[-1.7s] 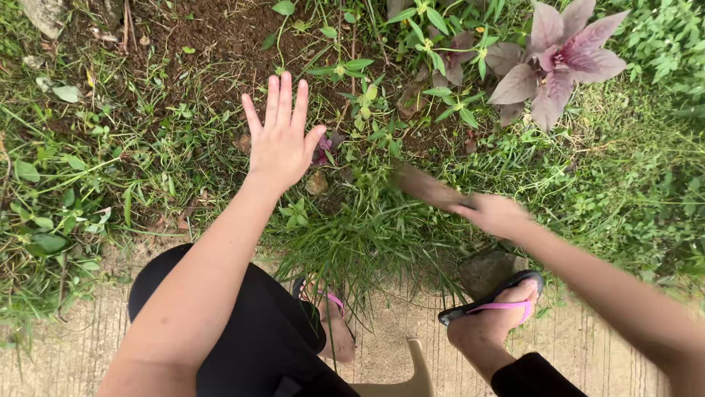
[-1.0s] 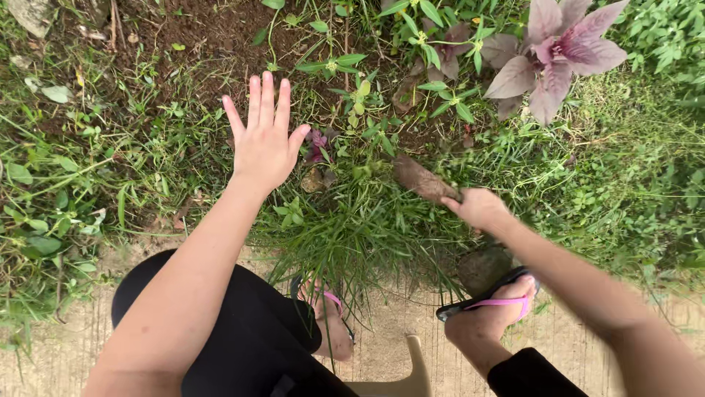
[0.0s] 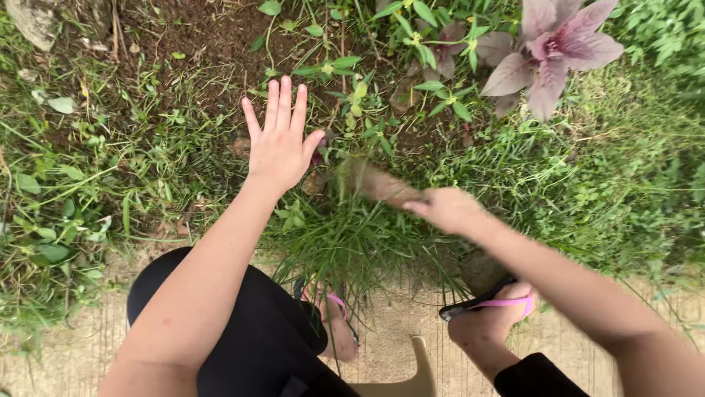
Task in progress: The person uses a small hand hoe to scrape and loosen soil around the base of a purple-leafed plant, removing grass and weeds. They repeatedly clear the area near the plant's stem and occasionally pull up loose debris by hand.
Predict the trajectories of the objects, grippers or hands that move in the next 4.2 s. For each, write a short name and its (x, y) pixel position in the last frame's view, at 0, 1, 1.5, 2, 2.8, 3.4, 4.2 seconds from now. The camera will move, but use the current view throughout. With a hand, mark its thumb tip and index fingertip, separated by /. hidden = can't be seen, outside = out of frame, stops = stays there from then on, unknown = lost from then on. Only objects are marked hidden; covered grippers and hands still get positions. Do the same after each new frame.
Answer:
rusty weeding blade with black handle: (399, 194) (407, 187) (439, 194) (361, 197) (378, 215) (391, 205) (372, 197)
left hand: (320, 132)/(298, 86) (322, 134)/(299, 92) (316, 132)/(293, 91) (317, 129)/(293, 87) (301, 127)/(274, 86) (307, 128)/(281, 86) (291, 120)/(262, 78)
right hand: (408, 206)/(431, 208) (416, 202)/(433, 204) (434, 205)/(451, 211) (363, 205)/(381, 214) (387, 228)/(402, 222) (398, 221)/(418, 219) (377, 214)/(400, 216)

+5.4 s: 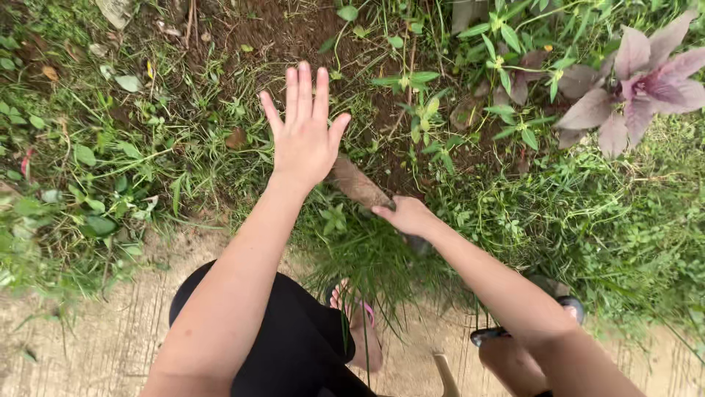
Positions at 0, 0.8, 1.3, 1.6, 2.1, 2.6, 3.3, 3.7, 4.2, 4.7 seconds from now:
rusty weeding blade with black handle: (371, 196) (409, 178) (350, 174) (447, 192) (468, 195) (542, 199) (548, 214) (472, 232) (483, 242) (547, 241)
left hand: (344, 111)/(318, 65) (341, 111)/(313, 68) (336, 112)/(308, 67) (337, 112)/(311, 68) (364, 104)/(340, 58) (360, 114)/(338, 68) (383, 140)/(370, 93) (386, 140)/(375, 92) (377, 141)/(363, 94) (443, 132)/(431, 78)
right hand: (376, 207)/(394, 207) (408, 194)/(428, 202) (356, 191)/(375, 183) (463, 218)/(476, 209) (472, 204)/(477, 213) (546, 207)/(548, 211) (552, 225)/(555, 229) (493, 236)/(495, 243) (489, 244)/(492, 250) (555, 257)/(577, 256)

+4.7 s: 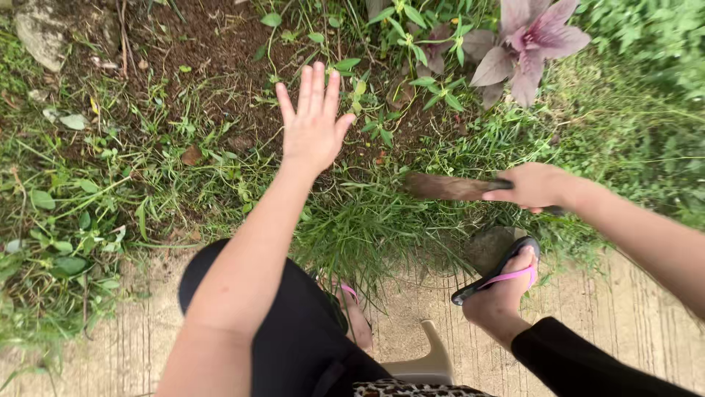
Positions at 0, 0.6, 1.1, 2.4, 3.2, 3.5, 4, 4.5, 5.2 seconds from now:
rusty weeding blade with black handle: (476, 190) (553, 152) (397, 114) (345, 45) (301, 5) (295, 13) (296, 5) (319, 34) (297, 36)
left hand: (355, 111)/(333, 69) (364, 99)/(342, 52) (250, 78)/(208, 32) (205, 16)/outside (196, 24)/outside (189, 19)/outside (181, 19)/outside (181, 21)/outside (163, 11)/outside
right hand: (483, 201)/(505, 197) (577, 170)/(606, 150) (407, 122)/(435, 124) (361, 46)/(359, 66) (303, 10)/(311, 28) (306, 34)/(320, 36) (296, 6)/(307, 19) (321, 50)/(331, 55) (304, 46)/(315, 57)

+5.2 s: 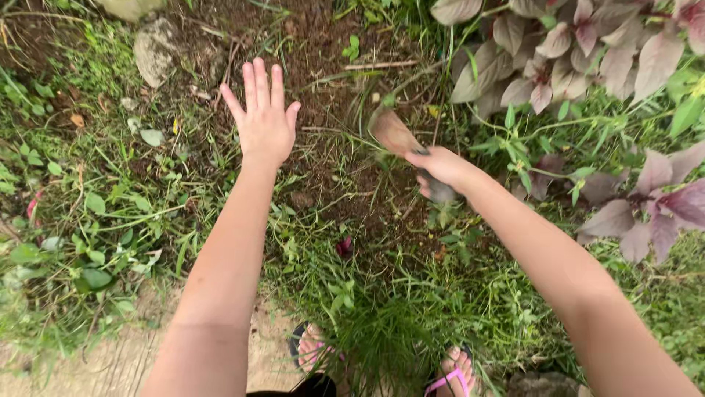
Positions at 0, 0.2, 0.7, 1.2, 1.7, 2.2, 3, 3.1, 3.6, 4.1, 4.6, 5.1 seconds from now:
rusty weeding blade with black handle: (409, 149) (386, 167) (384, 130) (437, 165) (413, 212) (410, 211) (365, 230) (399, 230) (356, 233) (316, 233) (385, 219) (336, 228)
left hand: (299, 104)/(276, 68) (301, 99)/(277, 63) (294, 100)/(270, 63) (298, 99)/(275, 63) (298, 100)/(275, 62) (296, 98)/(275, 61) (277, 120)/(257, 84) (264, 128)/(242, 91) (252, 133)/(226, 101) (264, 143)/(244, 110) (233, 154)/(210, 123) (231, 149)/(206, 119)
right hand: (414, 161)/(419, 170) (386, 178)/(404, 178) (382, 158)/(398, 155) (439, 201)/(456, 194) (419, 236)/(433, 234) (414, 222)/(419, 233) (380, 250)/(395, 239) (400, 245)/(415, 240) (370, 247)/(384, 239) (342, 252)/(352, 240) (388, 226)/(392, 235) (342, 243)/(360, 239)

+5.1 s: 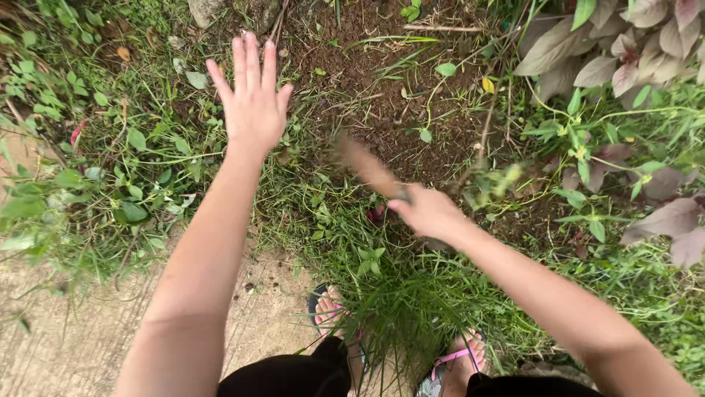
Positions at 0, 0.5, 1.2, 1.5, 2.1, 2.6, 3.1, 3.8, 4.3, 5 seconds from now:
rusty weeding blade with black handle: (388, 185) (346, 192) (425, 206) (497, 250) (438, 263) (333, 229) (411, 239) (366, 215) (403, 217) (407, 221)
left hand: (289, 82)/(264, 42) (274, 86)/(249, 46) (298, 82)/(279, 31) (291, 75)/(266, 1) (299, 180)/(270, 129) (297, 154)/(267, 108) (283, 168)/(254, 126) (288, 154)/(259, 110) (288, 153)/(258, 109) (283, 158)/(253, 114)
right hand: (393, 203)/(410, 201) (363, 203)/(376, 194) (436, 229)/(453, 221) (505, 260)/(512, 266) (447, 269)/(450, 270) (346, 246)/(362, 241) (409, 242)/(414, 243) (364, 219)/(373, 223) (401, 228)/(421, 224) (404, 233)/(418, 231)

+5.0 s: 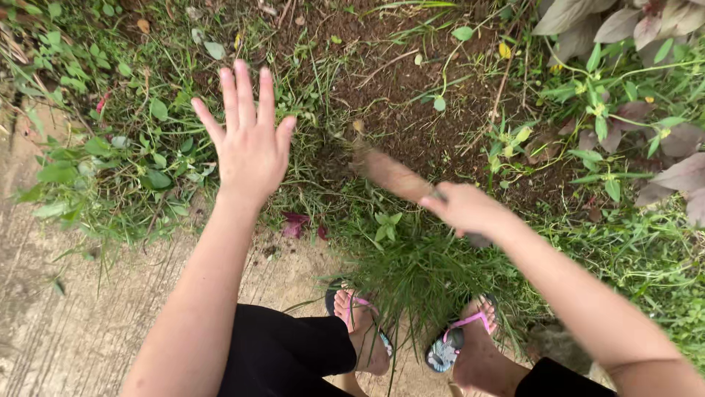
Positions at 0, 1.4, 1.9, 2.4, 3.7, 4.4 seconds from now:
rusty weeding blade with black handle: (416, 190) (437, 198) (475, 245) outside outside outside
left hand: (293, 116)/(263, 70) (363, 136)/(346, 85) (407, 136)/(390, 79) (524, 185)/(524, 126) outside (579, 225)/(576, 175)
right hand: (414, 201)/(428, 201) (426, 212)/(442, 216) (477, 262)/(496, 257) outside outside outside

